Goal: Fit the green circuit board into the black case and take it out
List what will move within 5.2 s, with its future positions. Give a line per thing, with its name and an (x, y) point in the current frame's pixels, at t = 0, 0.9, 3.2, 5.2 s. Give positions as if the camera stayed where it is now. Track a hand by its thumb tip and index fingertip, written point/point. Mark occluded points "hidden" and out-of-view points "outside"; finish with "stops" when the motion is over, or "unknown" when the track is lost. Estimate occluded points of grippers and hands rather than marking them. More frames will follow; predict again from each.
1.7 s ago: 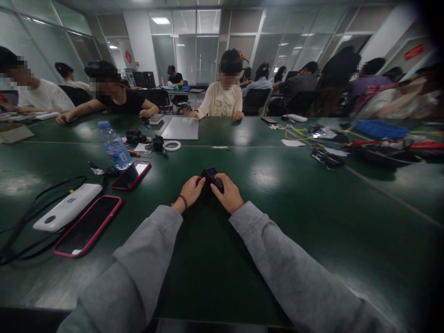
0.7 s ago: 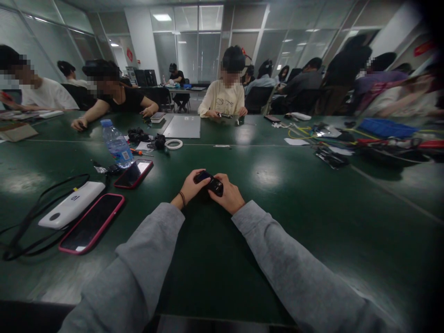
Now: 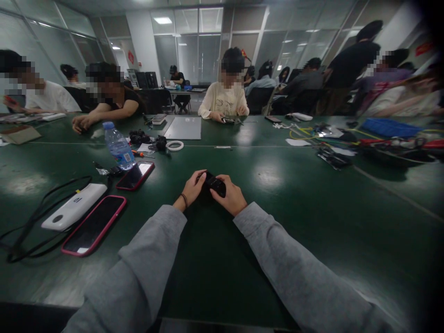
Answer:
green circuit board: (212, 181) (208, 183) (202, 184) hidden
black case: (216, 184) (223, 181) (375, 209) (375, 209)
right hand: (213, 191)/(217, 178) (238, 176)/(232, 174) (301, 184)/(320, 174) unknown

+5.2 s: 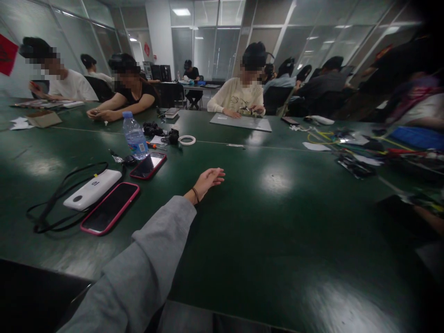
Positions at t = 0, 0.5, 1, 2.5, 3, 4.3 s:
green circuit board: hidden hidden (351, 191) (223, 180) (225, 180) (228, 183)
black case: (397, 217) (364, 201) (348, 192) (223, 182) (225, 181) (228, 184)
left hand: (220, 169)/(223, 171) (219, 169)/(224, 172) (217, 168)/(221, 170) (227, 181)/(224, 167) (230, 185)/(225, 167) (225, 173)/(225, 168)

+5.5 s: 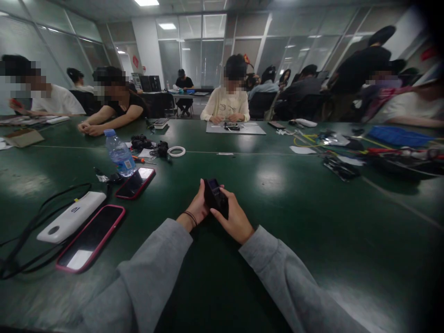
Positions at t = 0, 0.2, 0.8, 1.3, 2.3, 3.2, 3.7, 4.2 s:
green circuit board: (216, 195) (216, 195) (208, 195) (209, 194) (202, 181) (200, 177) stops
black case: (216, 198) (216, 199) (231, 187) (229, 191) (219, 176) (221, 181) (266, 184) (345, 188)
left hand: (203, 180)/(223, 187) (202, 181)/(224, 186) (194, 179)/(213, 181) (195, 178)/(213, 181) (191, 167)/(206, 170) (189, 163)/(206, 165) stops
right hand: (213, 211)/(221, 190) (215, 210)/(222, 188) (233, 196)/(240, 182) (242, 189)/(235, 183) (229, 179)/(224, 172) (220, 189)/(224, 176) unknown

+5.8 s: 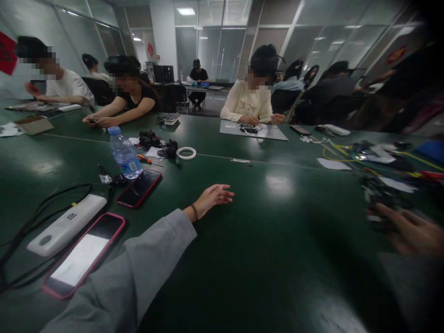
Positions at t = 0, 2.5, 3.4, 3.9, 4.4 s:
left hand: (221, 185)/(228, 186) (224, 188)/(228, 187) (219, 182)/(217, 177) (219, 181)/(218, 176) (226, 192)/(224, 179)

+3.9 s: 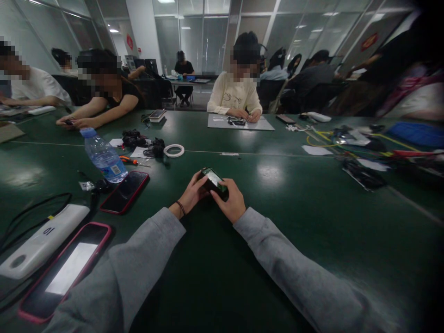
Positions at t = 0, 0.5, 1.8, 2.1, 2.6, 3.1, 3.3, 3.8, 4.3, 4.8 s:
left hand: (206, 178)/(206, 172) (214, 188)/(212, 175) (212, 190)/(209, 176) (213, 191)/(210, 176) (212, 191)/(210, 178) (211, 190)/(212, 180) (209, 190)/(213, 181) (207, 182)/(212, 181) (211, 197)/(215, 175) (213, 194)/(216, 174)
right hand: (213, 192)/(218, 185) (223, 180)/(220, 182) (218, 188)/(217, 187) (218, 188)/(218, 187) (216, 191)/(213, 187) (214, 193)/(211, 187) (213, 195)/(210, 188) (212, 196)/(210, 189) stops

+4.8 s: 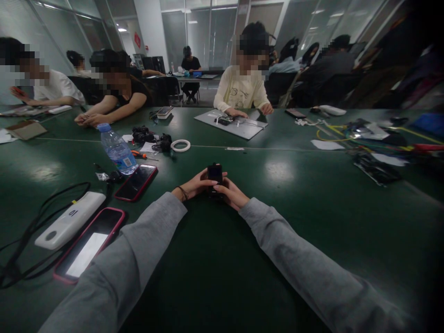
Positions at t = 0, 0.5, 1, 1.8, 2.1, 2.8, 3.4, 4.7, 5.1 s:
green circuit board: (215, 178) (216, 177) (215, 178) (217, 179) (217, 178) (221, 176) (228, 181) (213, 182) (208, 180)
black case: (215, 179) (216, 179) (215, 179) (217, 180) (217, 180) (221, 178) (227, 184) (212, 184) (208, 182)
left hand: (217, 183)/(221, 165) (218, 181)/(221, 166) (215, 182)/(221, 169) (215, 187)/(223, 170) (215, 187)/(222, 170) (218, 179)/(220, 173) (222, 183)/(221, 177) (205, 173)/(220, 177) (197, 171)/(216, 172)
right hand: (214, 186)/(215, 178) (215, 186)/(215, 177) (215, 187)/(215, 177) (218, 185)/(214, 177) (219, 184)/(215, 178) (220, 179)/(221, 178) (226, 182)/(230, 186) (209, 192)/(221, 180) (219, 184)/(216, 184)

